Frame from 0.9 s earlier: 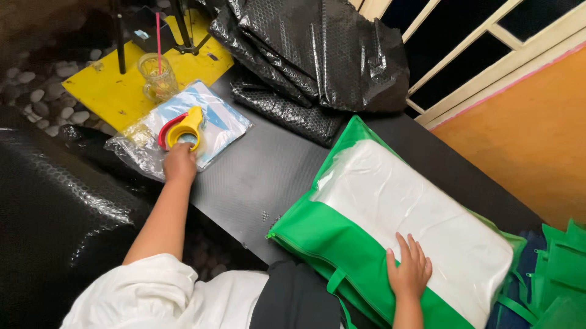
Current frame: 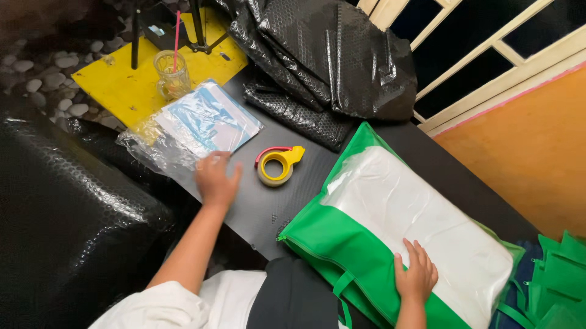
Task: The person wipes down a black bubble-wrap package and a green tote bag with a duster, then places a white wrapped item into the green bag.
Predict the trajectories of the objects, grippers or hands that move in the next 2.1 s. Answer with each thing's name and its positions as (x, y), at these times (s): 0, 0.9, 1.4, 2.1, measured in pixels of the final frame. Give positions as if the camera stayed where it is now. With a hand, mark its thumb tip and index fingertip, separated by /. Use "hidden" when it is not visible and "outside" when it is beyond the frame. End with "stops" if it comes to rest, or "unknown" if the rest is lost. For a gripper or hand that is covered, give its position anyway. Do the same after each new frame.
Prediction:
left hand: (239, 166)/(230, 156) (193, 173)/(186, 158) (195, 154)/(185, 148) (200, 155)/(197, 151)

